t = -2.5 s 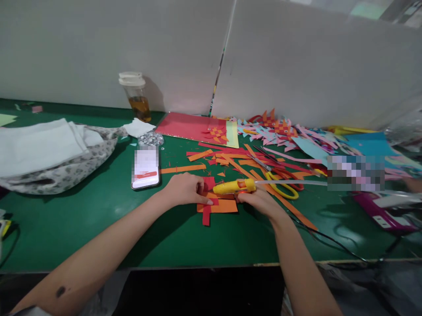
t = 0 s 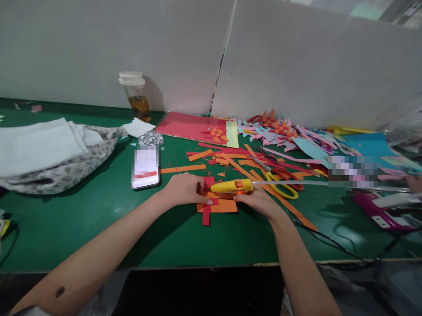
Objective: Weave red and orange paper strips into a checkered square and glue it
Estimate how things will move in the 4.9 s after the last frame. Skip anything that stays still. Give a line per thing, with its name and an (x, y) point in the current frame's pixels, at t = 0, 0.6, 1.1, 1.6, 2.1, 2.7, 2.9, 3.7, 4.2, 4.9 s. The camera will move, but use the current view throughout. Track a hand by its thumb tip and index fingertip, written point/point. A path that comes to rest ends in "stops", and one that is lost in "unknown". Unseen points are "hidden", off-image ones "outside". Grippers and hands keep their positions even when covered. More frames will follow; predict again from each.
yellow hot glue gun: (233, 186) (236, 187) (236, 187) (246, 173) stops
left hand: (214, 204)/(198, 194) (214, 203)/(198, 194) (213, 202)/(198, 194) (207, 200)/(199, 194) (206, 192)/(199, 193) (203, 189)/(200, 189) (205, 182)/(200, 188) (211, 187)/(198, 186) (210, 188)/(201, 184) (211, 183)/(205, 170)
right hand: (235, 196)/(231, 189) (240, 197)/(240, 197) (239, 197)/(235, 190) (244, 184)/(246, 185) stops

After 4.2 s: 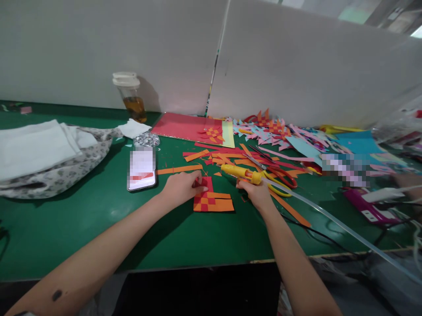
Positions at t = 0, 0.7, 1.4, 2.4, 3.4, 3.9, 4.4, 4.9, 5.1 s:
yellow hot glue gun: (241, 173) (241, 173) (241, 173) (237, 173) (242, 173) (248, 170) (247, 165) (250, 162) (252, 161)
red and orange woven paper piece: (209, 198) (209, 198) (208, 198) (208, 199) (211, 199) (211, 177) (210, 178) (210, 185) (210, 186)
left hand: (207, 188)/(198, 184) (207, 182)/(201, 170) (207, 186)/(211, 174) (210, 196)/(204, 177) (207, 222)/(218, 194) (205, 178)/(207, 182) (203, 175)/(199, 169) (204, 184)/(210, 175) (202, 184)/(210, 173)
right hand: (240, 183)/(243, 184) (240, 183)/(244, 183) (241, 180)/(242, 183) (237, 177)/(243, 173) (243, 181)/(245, 173) (239, 172)/(247, 173) (238, 171)/(242, 170) (246, 163)/(242, 172) (246, 163)/(242, 171)

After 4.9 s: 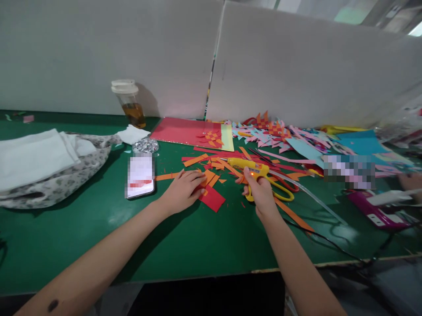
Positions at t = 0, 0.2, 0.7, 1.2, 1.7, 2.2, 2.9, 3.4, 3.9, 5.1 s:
yellow hot glue gun: (249, 167) (251, 166) (250, 167) (239, 174) (244, 161) (243, 157) (235, 160) (234, 161) (229, 163) (249, 156)
red and orange woven paper piece: (209, 190) (209, 192) (206, 195) (205, 196) (213, 179) (218, 188) (218, 197) (216, 197) (213, 198) (213, 187)
left hand: (203, 189)/(209, 180) (201, 190)/(209, 179) (198, 190)/(209, 182) (197, 191)/(201, 189) (201, 180)/(203, 178) (201, 187)/(209, 188) (211, 184)/(209, 184) (211, 185)/(207, 186) (211, 183)/(205, 185) (205, 185)/(210, 191)
right hand: (244, 168)/(241, 177) (244, 168)/(241, 176) (244, 168)/(241, 174) (233, 182)/(243, 180) (231, 168)/(235, 171) (228, 163)/(230, 163) (220, 176)/(225, 169) (219, 178)/(224, 174) (214, 182)/(219, 174) (231, 163)/(236, 166)

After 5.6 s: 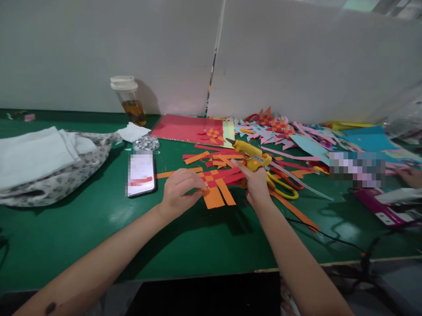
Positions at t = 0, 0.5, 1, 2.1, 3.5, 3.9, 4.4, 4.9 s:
yellow hot glue gun: (252, 153) (257, 150) (236, 159) (238, 158) (262, 152) (240, 161) (235, 167) (228, 176)
red and orange woven paper piece: (216, 184) (210, 179) (215, 183) (218, 184) (212, 183) (208, 204) stops
left hand: (204, 185)/(206, 191) (209, 184)/(203, 180) (214, 182)/(207, 179) (212, 179)/(205, 177) (202, 172)/(201, 167) (206, 188)/(203, 184) (196, 198)/(200, 198) (197, 199)/(200, 198)
right hand: (233, 162)/(240, 158) (234, 163)/(236, 160) (217, 176)/(226, 174) (216, 175)/(226, 176) (239, 161)/(248, 167) (235, 174)/(243, 158) (234, 179)/(236, 168) (235, 181)/(232, 172)

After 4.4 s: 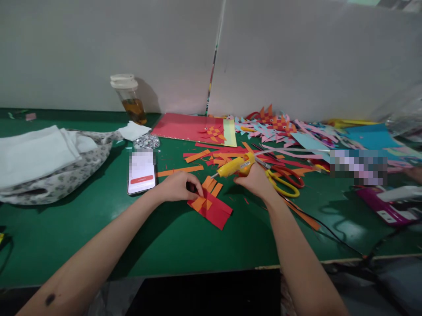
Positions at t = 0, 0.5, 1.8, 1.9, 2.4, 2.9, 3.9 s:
yellow hot glue gun: (236, 165) (229, 174) (228, 174) (229, 173) (235, 166) (234, 167) (231, 150)
left hand: (197, 196)/(202, 196) (198, 197)/(201, 196) (200, 198)/(201, 196) (200, 198)/(201, 196) (197, 197)/(201, 196) (197, 197)/(201, 196) (230, 177)/(227, 172)
right hand: (235, 177)/(237, 166) (236, 180)/(233, 170) (240, 181)/(239, 180) (240, 181)/(239, 180) (237, 177)/(241, 175) (242, 177)/(242, 177) (226, 164)/(226, 159)

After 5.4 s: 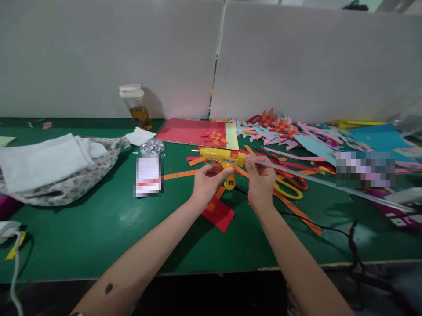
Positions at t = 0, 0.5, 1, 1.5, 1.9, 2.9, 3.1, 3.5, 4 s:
yellow hot glue gun: (224, 157) (258, 153) (249, 169) (238, 181) stops
left hand: (234, 169)/(226, 172) (224, 187)/(222, 171) (204, 200)/(206, 197) (204, 200)/(207, 200) stops
right hand: (243, 160)/(244, 160) (242, 159)/(244, 157) (248, 180)/(247, 181) (242, 188)/(244, 186) (241, 188)/(240, 184) unknown

